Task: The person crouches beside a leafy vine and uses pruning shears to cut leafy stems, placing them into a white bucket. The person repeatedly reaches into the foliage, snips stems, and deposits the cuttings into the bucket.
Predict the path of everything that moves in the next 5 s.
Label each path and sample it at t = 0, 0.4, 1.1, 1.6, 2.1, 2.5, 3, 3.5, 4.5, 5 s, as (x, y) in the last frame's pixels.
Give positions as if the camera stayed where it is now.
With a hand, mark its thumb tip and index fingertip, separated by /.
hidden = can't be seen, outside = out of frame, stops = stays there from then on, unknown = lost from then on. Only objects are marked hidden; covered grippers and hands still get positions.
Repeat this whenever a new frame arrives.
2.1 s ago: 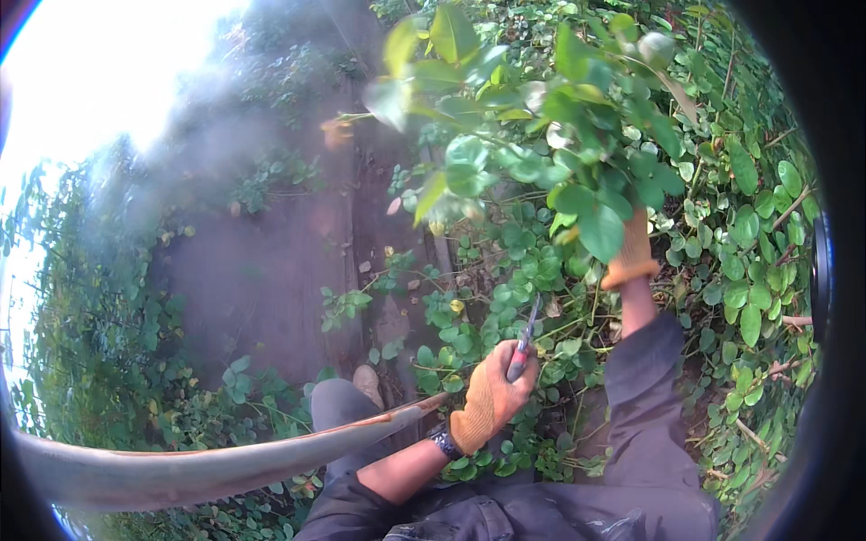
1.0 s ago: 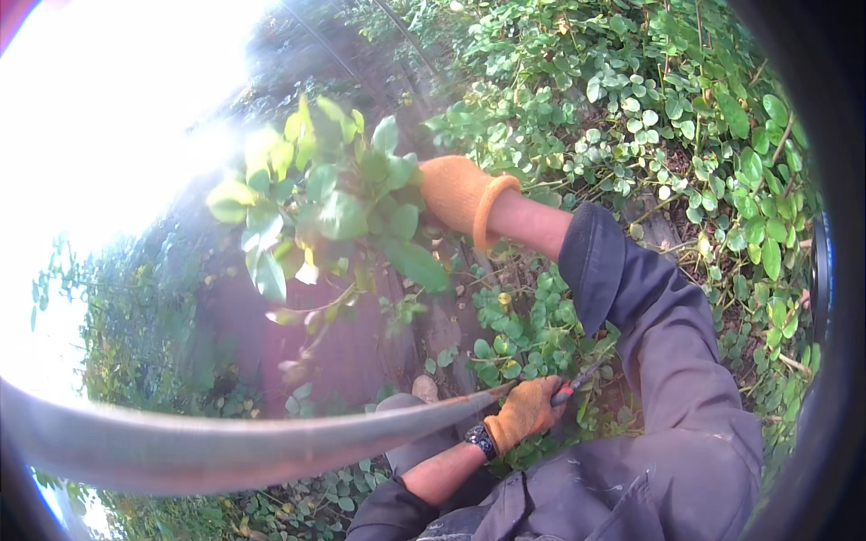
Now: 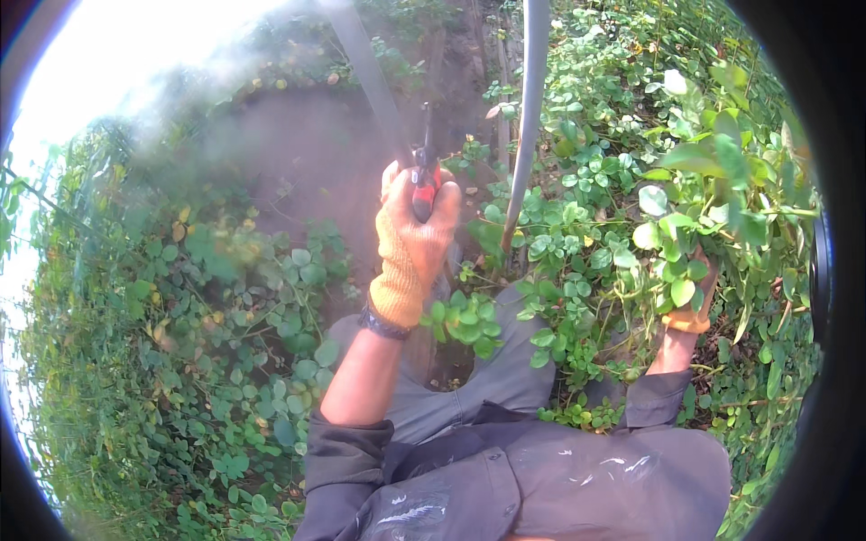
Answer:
red-handled pruning shears: (425, 173) (444, 175) (476, 168) (283, 335) outside hidden hidden hidden hidden hidden
large bunch of leafy cuttings: (704, 189) (703, 149) (610, 221) (426, 245) (229, 464) outside outside outside stops
left hand: (448, 189)/(438, 171) (454, 188)/(445, 178) (481, 198)/(473, 181) (302, 347)/(305, 349) outside unknown
right hand: (693, 242)/(681, 228) (673, 186)/(661, 169) (523, 229)/(521, 208) (391, 284)/(378, 263) (253, 483)/(236, 468) outside outside outside outside outside

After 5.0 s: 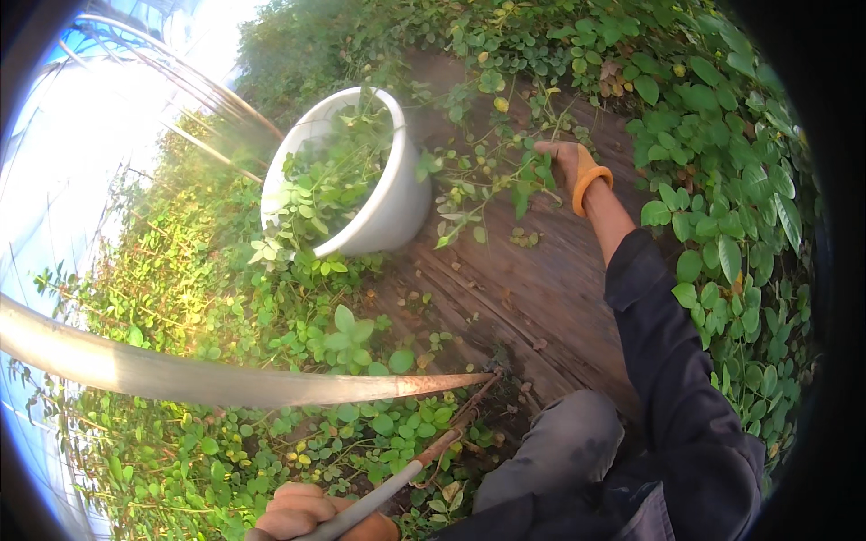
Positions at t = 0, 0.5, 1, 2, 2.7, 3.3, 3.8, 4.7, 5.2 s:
small bunch of leafy stems: hidden hidden hidden (480, 271) (649, 44) (629, 62) (574, 187) (758, 454) (695, 237)
left hand: outside/(258, 539) outside/(256, 526) outside/(256, 522) outside/(265, 522) outside/(287, 533) outside/(274, 539) outside/(281, 511) (281, 540)/(260, 480) outside
right hand: (542, 144)/(536, 149) (550, 139)/(550, 138) (557, 156)/(542, 130) (531, 293)/(527, 278) (646, 69)/(647, 59) (633, 89)/(637, 82) (587, 225)/(596, 223) unknown

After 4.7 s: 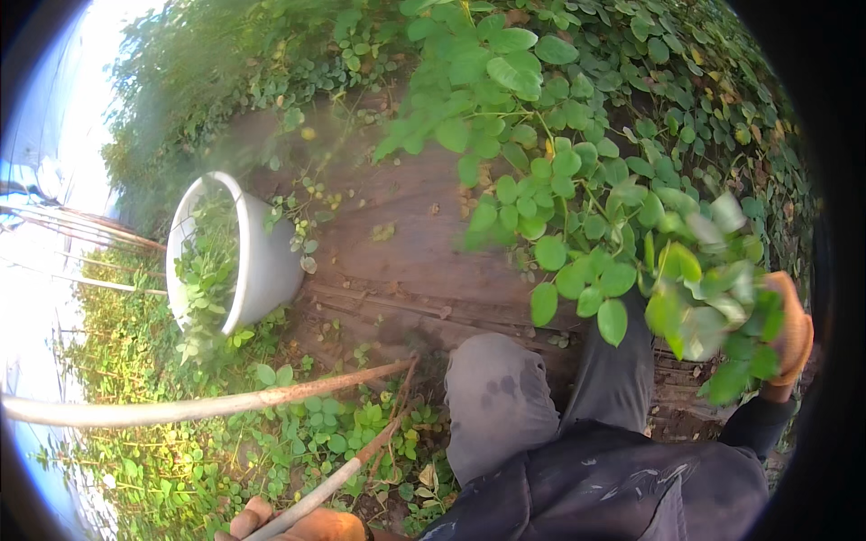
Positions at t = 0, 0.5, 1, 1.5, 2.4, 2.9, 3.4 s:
red-handled pruning shears: hidden outside (525, 299) (527, 241) (508, 254) (501, 254) (489, 256)
small bunch of leafy stems: (714, 291) (503, 146) (571, 121) (587, 139) (582, 186) (562, 118) (560, 226)
left hand: outside/(226, 510) outside (525, 315)/(517, 293) (537, 264)/(527, 253) (515, 277)/(509, 272) (511, 276)/(502, 263) (503, 275)/(496, 274)
right hand: (745, 307)/(740, 293) (538, 144)/(509, 98) (556, 154)/(539, 146) (567, 136)/(542, 136) (563, 172)/(551, 176) (540, 119)/(538, 100) (577, 260)/(561, 253)

